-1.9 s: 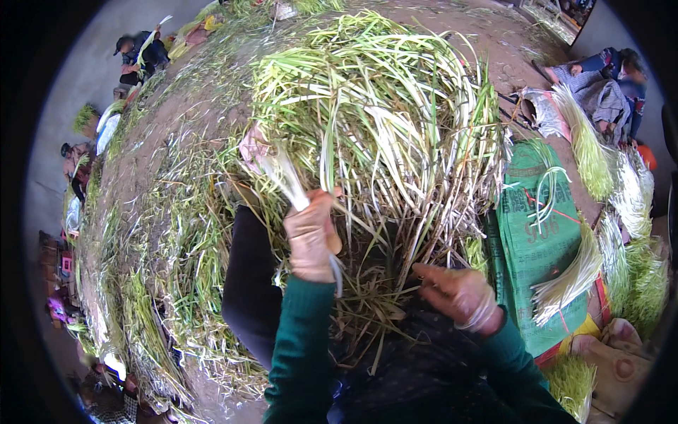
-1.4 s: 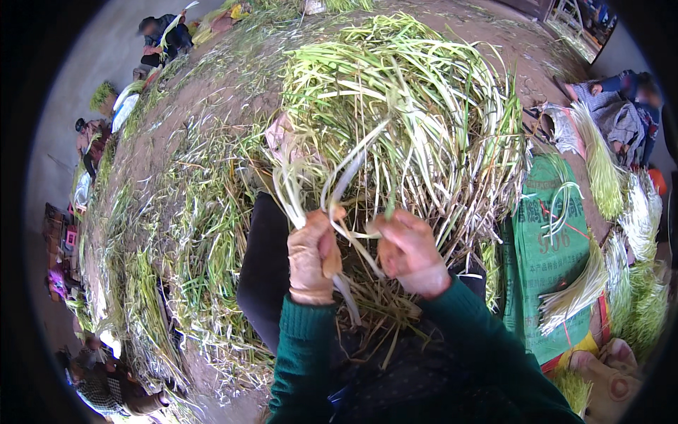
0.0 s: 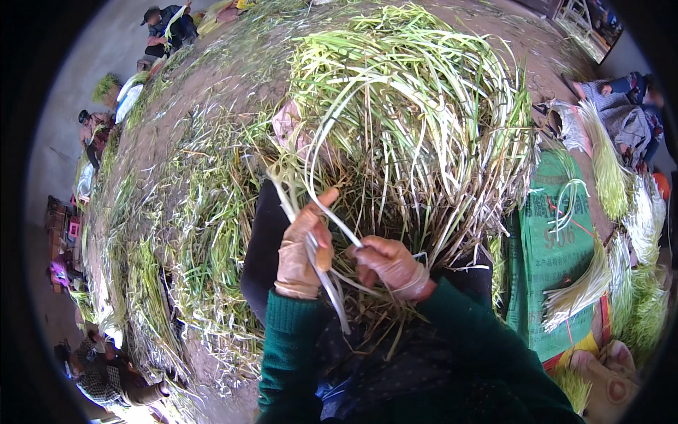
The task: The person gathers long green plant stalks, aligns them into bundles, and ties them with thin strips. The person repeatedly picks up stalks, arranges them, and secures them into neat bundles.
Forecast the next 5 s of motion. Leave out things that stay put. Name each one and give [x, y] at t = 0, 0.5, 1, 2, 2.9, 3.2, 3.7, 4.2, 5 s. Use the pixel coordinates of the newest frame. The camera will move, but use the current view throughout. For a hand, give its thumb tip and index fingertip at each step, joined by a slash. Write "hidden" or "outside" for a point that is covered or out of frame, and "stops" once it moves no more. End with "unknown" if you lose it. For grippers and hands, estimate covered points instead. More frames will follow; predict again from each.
bundle of peeled pale stalks: [298, 228] [317, 223] [312, 228] [307, 229] [282, 231] [298, 230] [309, 231] [309, 231] [318, 234]
long green and white stalk: [311, 159] [320, 166] [314, 172] [298, 173] [275, 169] [286, 167] [299, 167] [298, 169] [317, 173]
left hand: [312, 208]/[332, 201] [343, 224]/[358, 228] [332, 227]/[352, 229] [318, 225]/[341, 227] [272, 215]/[283, 218] [287, 211]/[304, 214] [304, 215]/[323, 223] [303, 216]/[322, 223] [313, 216]/[332, 225]
right hand: [359, 253]/[351, 257] [370, 273]/[366, 256] [377, 261]/[386, 267] [366, 281]/[371, 279] [413, 276]/[413, 254] [358, 281]/[359, 272] [357, 284]/[356, 283] [362, 283]/[362, 278] [365, 290]/[364, 287]

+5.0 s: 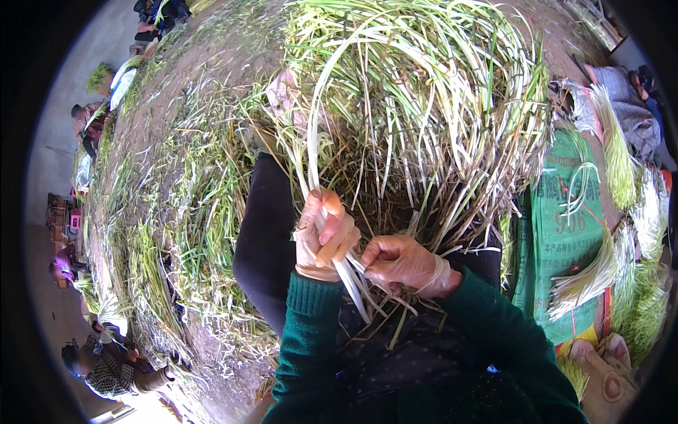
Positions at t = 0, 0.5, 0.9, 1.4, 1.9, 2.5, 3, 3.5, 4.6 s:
bundle of peeled pale stalks: [314, 212] [262, 212] [142, 277] [294, 222] [356, 189] [331, 202] [325, 197] [275, 217] [258, 218]
long green and white stalk: [312, 143] [256, 150] hidden hidden hidden hidden hidden hidden hidden
long green and white stalk: hidden hidden hidden [441, 105] [405, 129] [377, 131] [381, 130] [488, 144] [279, 143]
left hand: [309, 192]/[329, 202] [244, 199]/[260, 189] [128, 264]/[137, 218] [311, 207]/[340, 201] [387, 190]/[395, 196] [354, 198]/[370, 207] [351, 197]/[367, 203] [293, 205]/[303, 198] [260, 199]/[277, 199]
right hand: [367, 275]/[366, 270] [537, 301]/[529, 279] [403, 262]/[395, 245] [451, 181]/[457, 184] [405, 233]/[414, 223] [395, 209]/[393, 216] [402, 200]/[389, 183] [462, 178]/[453, 166] [507, 304]/[482, 302]

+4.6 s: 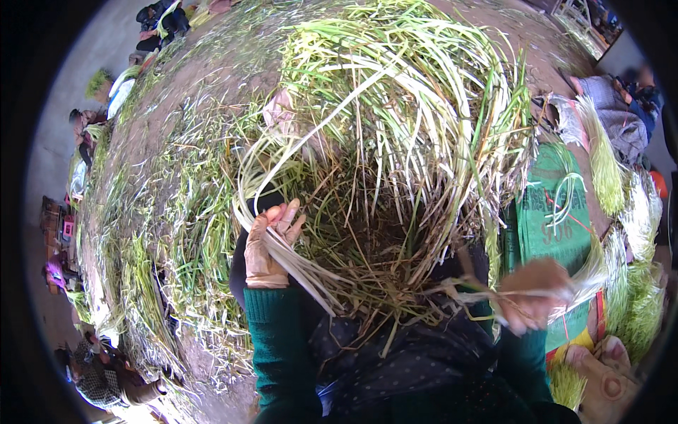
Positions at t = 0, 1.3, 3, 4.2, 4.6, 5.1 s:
bundle of peeled pale stalks: [260, 231] [259, 247] [322, 217] [257, 201] [257, 208] [325, 256]
long green and white stalk: hidden [458, 145] [423, 145] [259, 112] [243, 154] [338, 186]
left hand: [262, 213]/[278, 214] [262, 230]/[290, 216] [348, 219]/[357, 223] [247, 170]/[261, 167] [250, 179]/[268, 171] [339, 248]/[367, 246]
right hand: [495, 306]/[471, 305] [436, 205]/[441, 211] [421, 188]/[410, 178] [395, 345]/[393, 341] [383, 278]/[392, 256] [336, 190]/[335, 196]

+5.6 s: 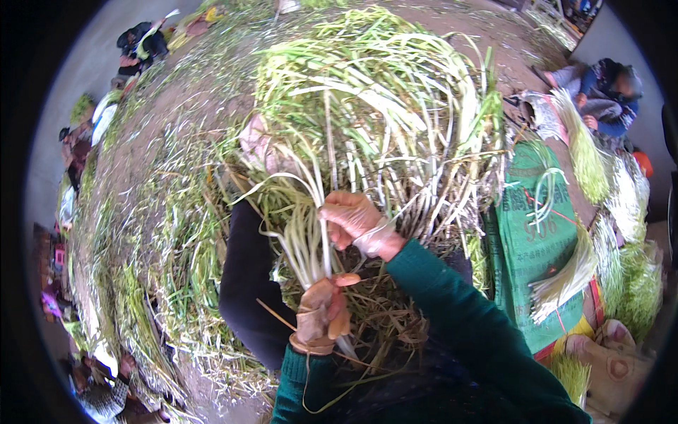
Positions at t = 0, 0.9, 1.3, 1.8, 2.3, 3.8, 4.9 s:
bundle of peeled pale stalks: [311, 278] [170, 238] [281, 219] [335, 226] [356, 223] [265, 250] [258, 235]
long green and white stalk: hidden [468, 130] [395, 183] [392, 179] [394, 192] [447, 190] [288, 192]
left hand: [322, 281]/[353, 282] [143, 226]/[145, 192] [302, 229]/[317, 214] [366, 235]/[363, 238] [379, 237]/[378, 248] [285, 243]/[290, 238] [271, 227]/[293, 221]
right hand: [321, 209]/[321, 217] [443, 186]/[444, 194] [352, 296]/[354, 291] [384, 265]/[377, 259] [408, 355]/[398, 353] [439, 240]/[434, 239] [480, 256]/[476, 262]

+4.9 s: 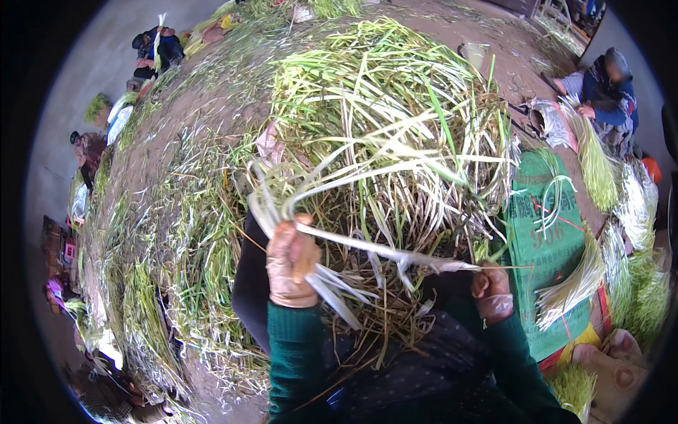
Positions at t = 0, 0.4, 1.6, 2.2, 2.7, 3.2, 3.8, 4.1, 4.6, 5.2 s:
bundle of peeled pale stalks: [278, 231] [283, 241] [192, 241] [235, 246] [250, 273] [316, 277] [326, 290] [333, 285] [284, 251] [299, 264]
long green and white stalk: [307, 193] [309, 197] [232, 186] hidden hidden hidden hidden hidden hidden hidden
long green and white stalk: hidden hidden hidden hidden [438, 194] [432, 197] [386, 274] [365, 268] [330, 252] [320, 256]
left hand: [290, 224]/[311, 220] [292, 237]/[312, 236] [182, 234]/[200, 214] [229, 234]/[231, 214] [237, 253]/[260, 228] [328, 275]/[355, 278] [355, 292]/[365, 283] [354, 285]/[364, 276] [295, 246]/[312, 241] [319, 258]/[332, 258]
right hand: [488, 261]/[484, 268] [459, 265]/[457, 270] [385, 307]/[381, 310] [352, 323]/[338, 327] [476, 257]/[471, 244] [480, 218]/[483, 219] [426, 263]/[423, 263] [398, 266]/[398, 264] [458, 270]/[460, 275] [359, 257]/[357, 260]

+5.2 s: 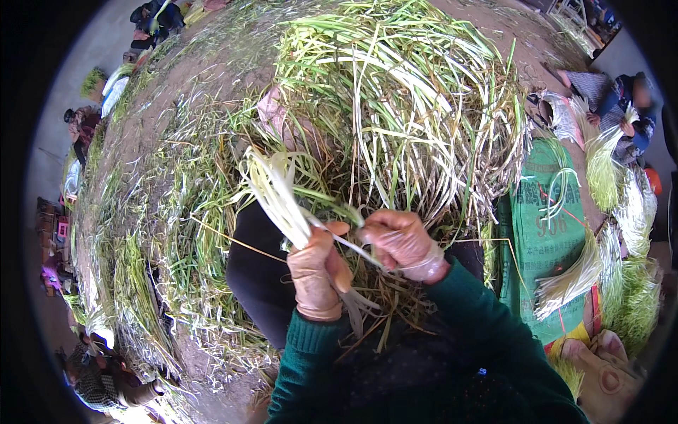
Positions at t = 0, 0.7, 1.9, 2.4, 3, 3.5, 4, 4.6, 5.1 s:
bundle of peeled pale stalks: [301, 235] [253, 228] [255, 243] [290, 238] [311, 231] [340, 213] [271, 217] [270, 223] [267, 216]
long green and white stalk: [323, 227] [270, 217] hidden hidden hidden hidden hidden hidden hidden
short pale leaf scrap: hidden hidden [367, 234] [376, 216] [376, 216] hidden hidden hidden hidden
long green and white stalk: hidden hidden hidden [459, 132] [472, 138] [393, 163] [289, 165] [264, 167] [248, 137]
left hand: [324, 229]/[337, 229] [274, 224]/[293, 210] [249, 227]/[271, 221] [289, 229]/[320, 225] [335, 229]/[356, 230] [377, 215]/[379, 218] [285, 206]/[308, 202] [287, 222]/[314, 216] [281, 204]/[307, 193]
right hand: [367, 230]/[364, 233] [350, 271]/[351, 254] [386, 262]/[392, 260] [452, 180]/[453, 189] [454, 177]/[455, 184] [386, 236]/[387, 221] [472, 222]/[472, 230] [395, 227]/[392, 230] [383, 247]/[391, 200]

